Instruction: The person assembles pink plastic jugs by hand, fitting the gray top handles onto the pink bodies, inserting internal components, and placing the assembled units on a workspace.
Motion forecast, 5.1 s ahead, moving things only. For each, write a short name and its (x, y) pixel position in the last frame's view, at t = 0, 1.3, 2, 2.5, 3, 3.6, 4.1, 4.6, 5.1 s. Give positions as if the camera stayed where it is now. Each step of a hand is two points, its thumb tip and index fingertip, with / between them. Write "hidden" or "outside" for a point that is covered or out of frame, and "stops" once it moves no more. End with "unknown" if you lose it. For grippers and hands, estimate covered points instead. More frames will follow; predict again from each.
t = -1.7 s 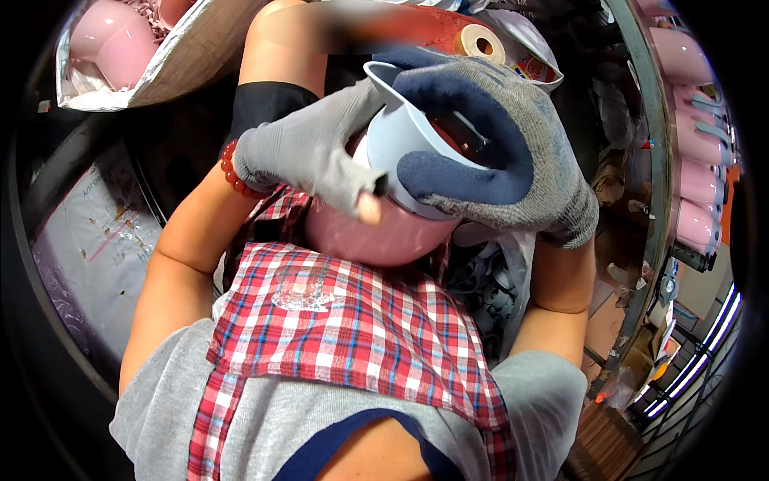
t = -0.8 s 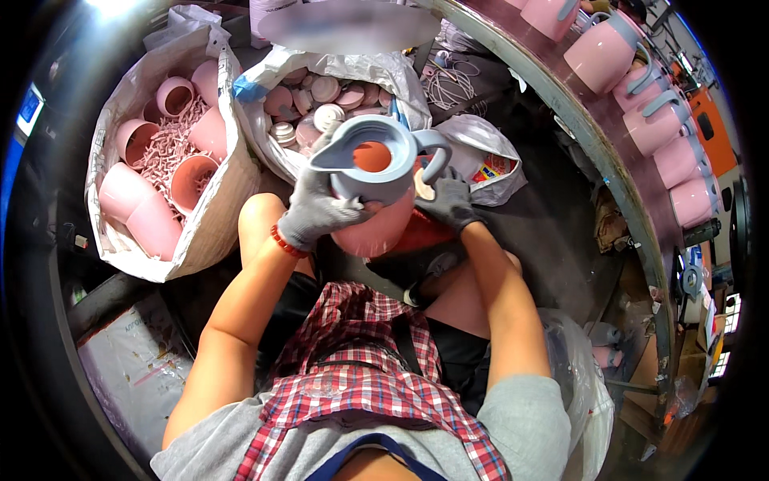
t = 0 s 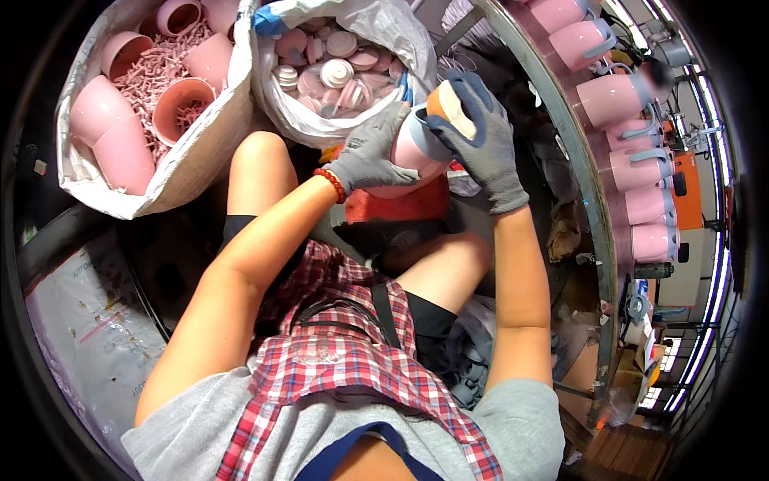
pink jug with gray top: (411, 153) (471, 136) (436, 124) (462, 175) (467, 201) (391, 280) (417, 261) (561, 197) (643, 153)
round wooden block with hole: (449, 111) (418, 168) stops
pink and white jug lid: hidden (356, 100) (351, 72) (338, 112) hidden hidden hidden hidden hidden
left hand: (411, 173)/(407, 102) (364, 100)/(337, 90) (362, 61)/(368, 52) (352, 109)/(363, 86) (444, 287)/(489, 256) (393, 413)/(439, 402) (407, 425)/(472, 408) (29, 202)/(19, 200) (98, 296)/(79, 314)
right hand: (440, 122)/(464, 81) (511, 167)/(506, 159) (496, 161)/(493, 153) (518, 254)/(527, 228) (465, 205)/(474, 184) (413, 273)/(382, 214) (403, 243)/(368, 209) (647, 135)/(645, 134) (626, 119)/(626, 116)

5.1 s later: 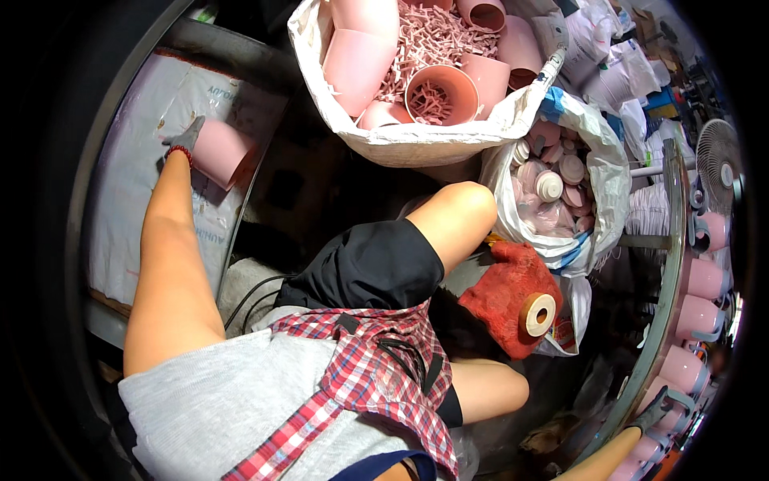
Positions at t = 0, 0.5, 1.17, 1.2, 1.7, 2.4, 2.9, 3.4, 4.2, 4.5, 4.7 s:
pink jug body: (222, 153) (218, 119) (408, 341) (408, 345) (437, 342) (455, 375) (449, 372) (439, 344) (426, 325) (443, 332) (449, 332)
pink plastic sprue strip: hidden (224, 70) (455, 376) (460, 378) hidden hidden hidden hidden hidden hidden hidden
left hand: (212, 127)/(181, 119) (231, 121)/(191, 59) (403, 419)/(444, 367) (400, 421)/(432, 364) (482, 334)/(461, 325) (513, 310)/(520, 295) (497, 251)/(496, 266) (460, 217)/(465, 256) (448, 229)/(458, 246) (478, 234)/(480, 252) (487, 234)/(491, 249)
right hand: (672, 393)/(674, 391) (653, 328)/(676, 304) (475, 392)/(488, 383) (481, 400)/(494, 392) (652, 317)/(671, 287) (389, 473)/(390, 473) (364, 451)/(367, 456) (324, 442)/(325, 446) (328, 389)/(337, 390) (349, 377)/(353, 374) (324, 368)/(326, 367)

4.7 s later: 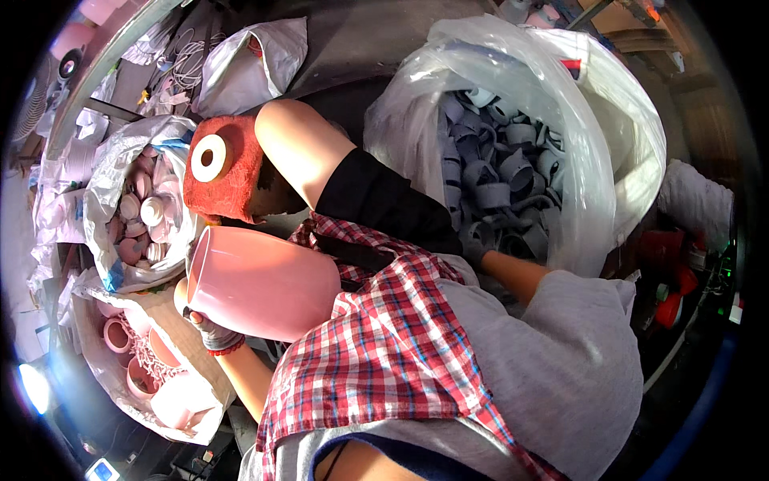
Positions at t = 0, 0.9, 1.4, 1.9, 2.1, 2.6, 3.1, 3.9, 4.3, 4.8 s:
pink jug body: (262, 284) (271, 280) (257, 292) (266, 289) (256, 281) (247, 299) (248, 324) (274, 317) (279, 314) (268, 325)
gray jug top with handle: hidden hidden hidden (518, 145) (527, 127) (175, 176) (196, 266) (223, 272) (231, 272) (227, 293)
left hand: (187, 317)/(201, 271) (197, 311)/(213, 265) (209, 330)/(210, 243) (216, 326)/(209, 269) (204, 319)/(197, 268) (233, 348)/(186, 288) (266, 357)/(195, 289) (261, 351)/(220, 264) (262, 347)/(226, 262) (228, 331)/(204, 262)
right hand: (447, 256)/(448, 250) (544, 163)/(559, 152) (524, 142)/(532, 138) (510, 161)/(524, 153) (513, 157)/(532, 136) (215, 150)/(195, 94) (168, 228)/(173, 208) (199, 232)/(208, 222) (226, 229)/(220, 224) (228, 248)/(222, 244)

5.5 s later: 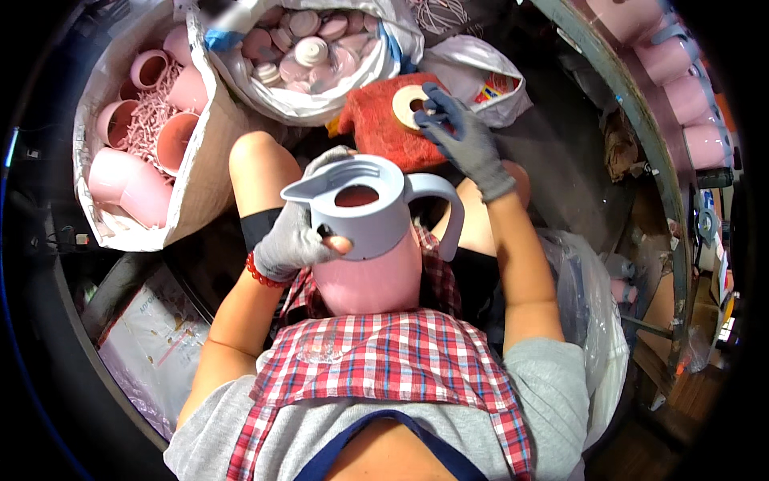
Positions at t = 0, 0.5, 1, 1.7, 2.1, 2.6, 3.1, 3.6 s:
round wooden block with hole: (415, 107) (461, 88) (398, 39) (426, 96) (432, 109) stops
pink jug body: (369, 274) (397, 153) (398, 143) (332, 118) (405, 50) (461, 37) (419, 55) (455, 76)
gray jug top with handle: (361, 204) (385, 57) (398, 94) (283, 55) outside outside (346, 27) (336, 67)
pink and white jug lid: hidden hidden hidden hidden hidden hidden (294, 14) (286, 76)
left hand: (353, 255)/(351, 149) (390, 111)/(351, 18) (410, 131)/(381, 35) (309, 105)/(280, 66) (369, 35)/(335, 19) (335, 54)/(307, 37) (279, 18)/(263, 0) (277, 50)/(281, 47)
right hand: (422, 123)/(429, 90) (449, 93)/(467, 62) (408, 58)/outside (416, 108)/(436, 73) (476, 53)/(451, 46) (523, 58)/(509, 47) (482, 63)/(471, 54) (534, 114)/(541, 89)

